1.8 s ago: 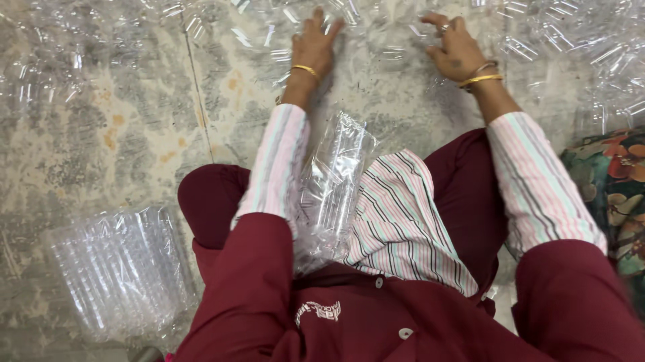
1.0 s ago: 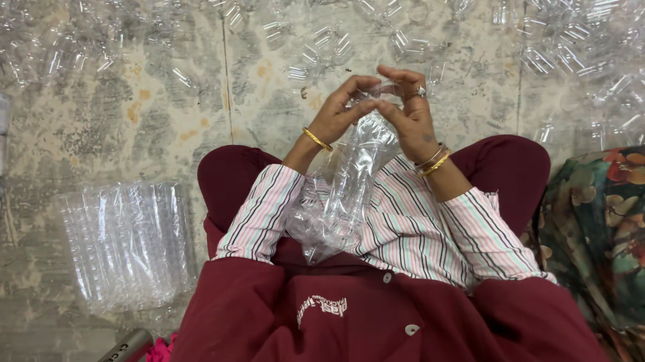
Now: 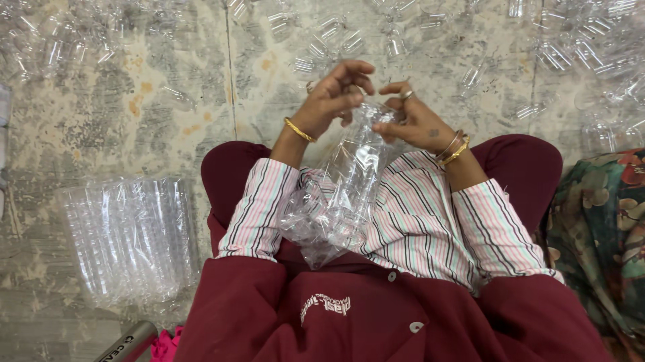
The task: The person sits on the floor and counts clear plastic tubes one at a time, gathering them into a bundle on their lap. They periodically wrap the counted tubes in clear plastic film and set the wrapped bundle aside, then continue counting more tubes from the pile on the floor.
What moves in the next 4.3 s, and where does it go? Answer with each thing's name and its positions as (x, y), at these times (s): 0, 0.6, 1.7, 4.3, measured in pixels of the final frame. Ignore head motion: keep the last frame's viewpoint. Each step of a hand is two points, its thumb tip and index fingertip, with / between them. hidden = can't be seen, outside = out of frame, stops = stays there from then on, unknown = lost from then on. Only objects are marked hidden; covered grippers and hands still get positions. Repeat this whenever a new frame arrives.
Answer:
stack of clear plastic tubes: (386, 113) (398, 82) (386, 78) (417, 78)
left hand: (361, 98)/(370, 70) (336, 70)/(346, 42) (350, 65)/(361, 48) (306, 25)/(308, 2)
right hand: (377, 129)/(380, 97) (391, 83)/(392, 78) (385, 92)/(383, 81) (441, 56)/(403, 68)

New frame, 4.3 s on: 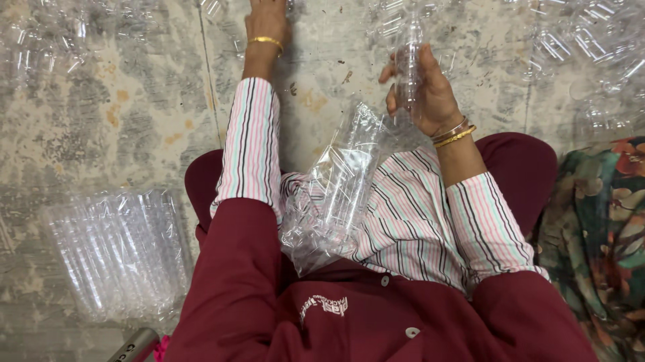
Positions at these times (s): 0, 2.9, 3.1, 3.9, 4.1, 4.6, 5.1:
stack of clear plastic tubes: (408, 70) (415, 56) (424, 53) (413, 65) (380, 102) (320, 129) (278, 184)
stack of clear plastic tubes: hidden (369, 25) (380, 21) (325, 23) (331, 39) hidden hidden
right hand: (432, 46)/(393, 59) (445, 38)/(403, 40) (450, 37)/(407, 39) (438, 46)/(390, 59) (400, 87)/(364, 98) (363, 130)/(369, 102) (353, 166)/(326, 160)

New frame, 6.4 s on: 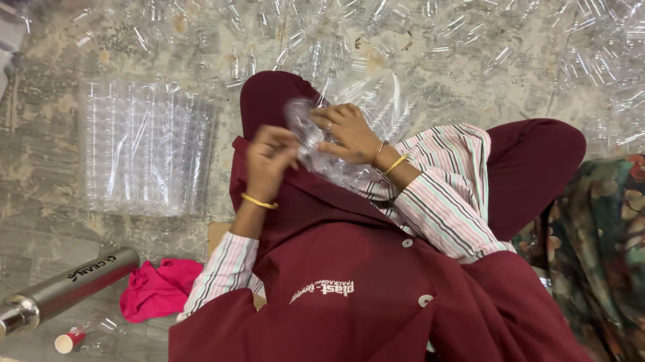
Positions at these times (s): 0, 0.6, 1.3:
clear plastic film bag with tubes: (348, 139) (355, 160) (355, 160)
left hand: (292, 149)/(286, 137) (262, 44)/(253, 46) (378, 32)/(373, 20)
right hand: (315, 145)/(310, 112) (368, 123)/(368, 106) (450, 55)/(456, 48)

